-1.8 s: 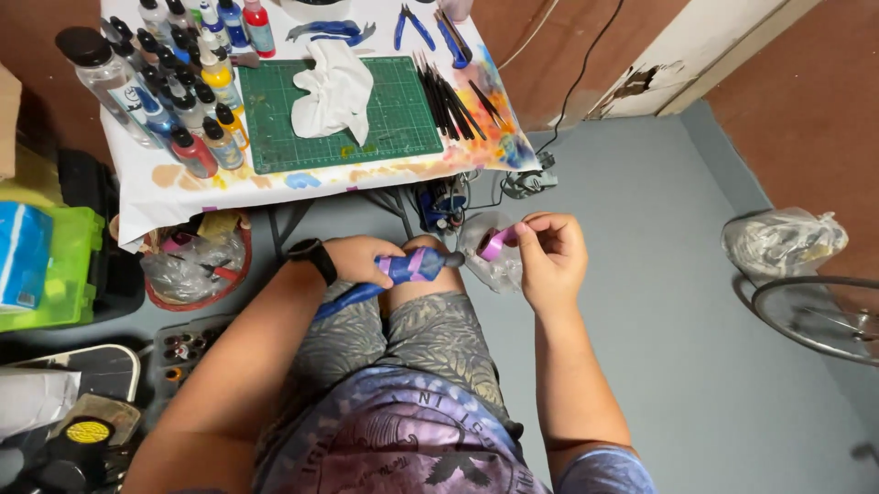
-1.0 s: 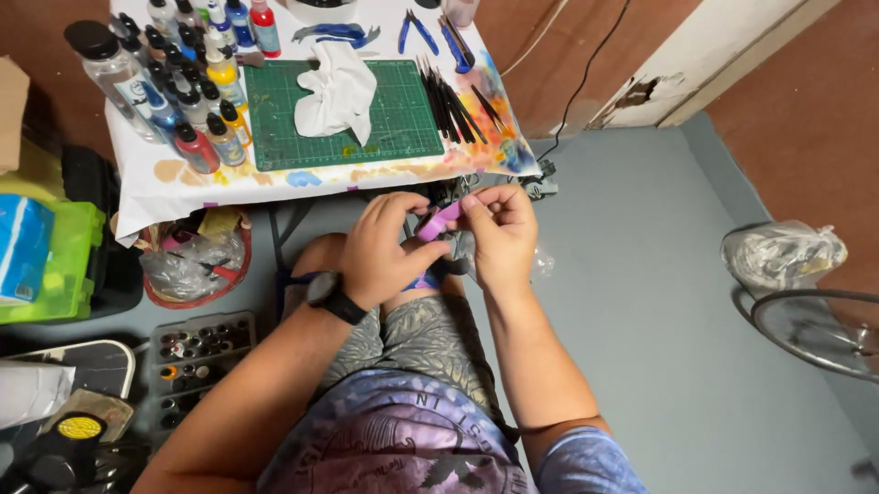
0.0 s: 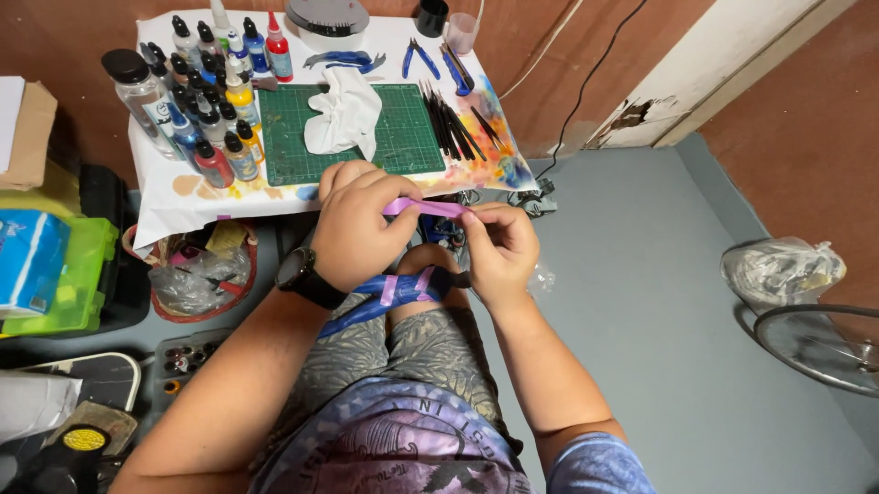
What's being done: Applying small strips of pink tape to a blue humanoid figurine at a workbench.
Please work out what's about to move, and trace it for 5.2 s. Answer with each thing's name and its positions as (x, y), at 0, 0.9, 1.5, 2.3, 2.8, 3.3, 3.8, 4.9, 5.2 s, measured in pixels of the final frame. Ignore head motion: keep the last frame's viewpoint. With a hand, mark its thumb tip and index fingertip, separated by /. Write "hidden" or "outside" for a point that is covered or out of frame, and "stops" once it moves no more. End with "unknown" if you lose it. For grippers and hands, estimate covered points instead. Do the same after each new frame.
blue humanoid figurine: (393, 290) (393, 290) (393, 290) (410, 269) (419, 256) (434, 256) stops
roll of pink tape: (398, 207) (394, 189) (358, 175) (322, 162) stops
strip of pink tape: hidden hidden (494, 237) (513, 291) (491, 271) (482, 271) (468, 269) (453, 275) (453, 275)
left hand: (415, 208)/(417, 198) (413, 188)/(411, 188) (333, 173)/(332, 158) (439, 269)/(400, 264) (417, 227)/(425, 205) (422, 237)/(429, 206) (426, 254)/(429, 208) (455, 284)/(426, 212) (455, 284)/(427, 215)
right hand: (463, 212)/(474, 218) (416, 196)/(419, 192) (490, 245)/(490, 227) (522, 303)/(522, 296) (490, 276)/(487, 257) (484, 270)/(494, 262) (472, 267)/(490, 265) (458, 270)/(474, 267) (458, 270)/(474, 268)

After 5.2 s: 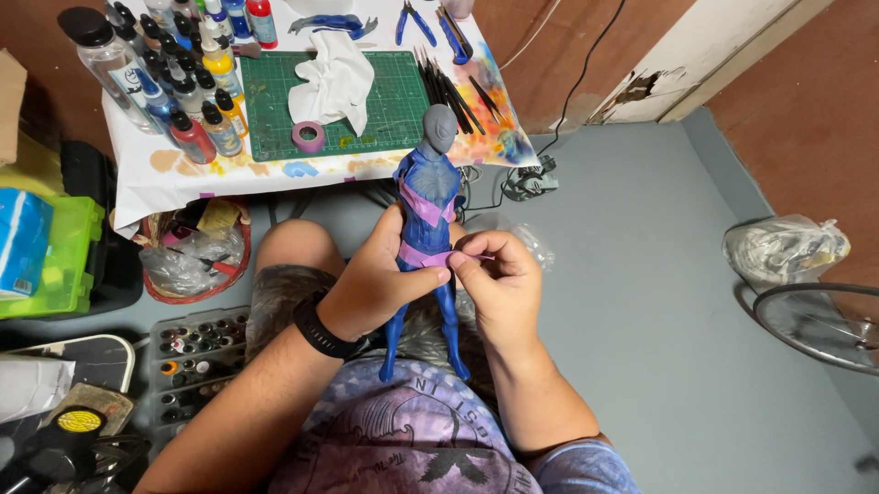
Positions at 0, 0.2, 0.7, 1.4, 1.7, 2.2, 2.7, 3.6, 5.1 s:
blue humanoid figurine: (424, 247) (425, 247) (425, 247) (420, 252) (418, 255) (417, 255) (414, 258) (402, 256) (409, 231)
strip of pink tape: (448, 258) (448, 258) (448, 258) (443, 262) (442, 266) (441, 265) (436, 268) (425, 271) (425, 247)
left hand: (449, 268)/(421, 194) (447, 269)/(421, 196) (441, 267)/(420, 198) (438, 267)/(427, 208) (436, 269)/(426, 207) (435, 273)/(426, 210) (430, 274)/(424, 207) (419, 277)/(414, 232) (422, 249)/(412, 198)
right hand: (453, 253)/(469, 251) (453, 254)/(470, 250) (451, 254)/(470, 251) (447, 257)/(462, 256) (446, 259)/(460, 255) (445, 259)/(456, 256) (440, 258)/(453, 258) (436, 258)/(439, 259) (437, 236)/(439, 231)

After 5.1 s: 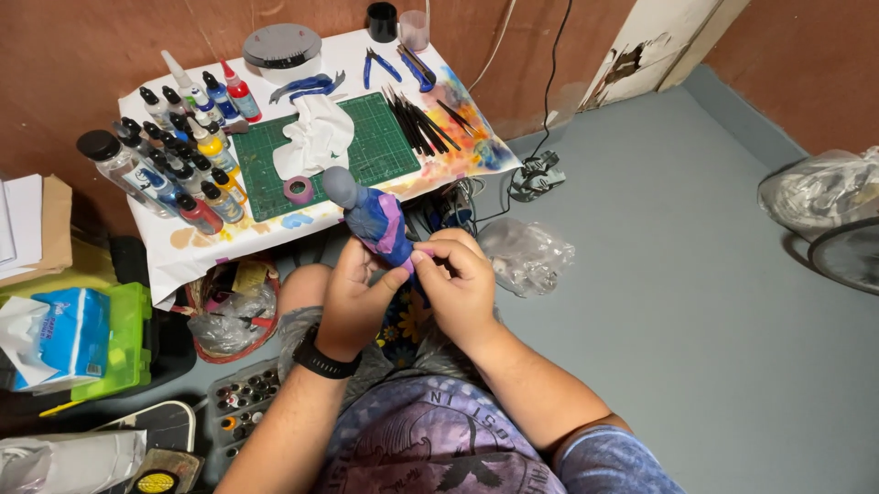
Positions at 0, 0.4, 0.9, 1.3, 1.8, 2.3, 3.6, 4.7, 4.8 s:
blue humanoid figurine: (394, 251) (390, 252) (390, 259) (392, 262) (396, 258) (395, 261) (413, 253) stops
strip of pink tape: (409, 263) (403, 263) (406, 268) hidden hidden hidden (425, 261) stops
left hand: (408, 266)/(390, 221) (408, 269)/(390, 231) (400, 274)/(378, 228) (407, 278)/(380, 228) (406, 274)/(385, 229) (414, 283)/(392, 233) (422, 260)/(410, 233) (405, 255)/(409, 242) (408, 260)/(407, 242)
right hand: (417, 251)/(417, 246) (414, 257)/(408, 247) (406, 266)/(410, 251) (406, 267)/(410, 270) (406, 261)/(412, 271) (404, 268)/(406, 267) (410, 281)/(415, 232) (420, 285)/(407, 254) (415, 283)/(403, 255)

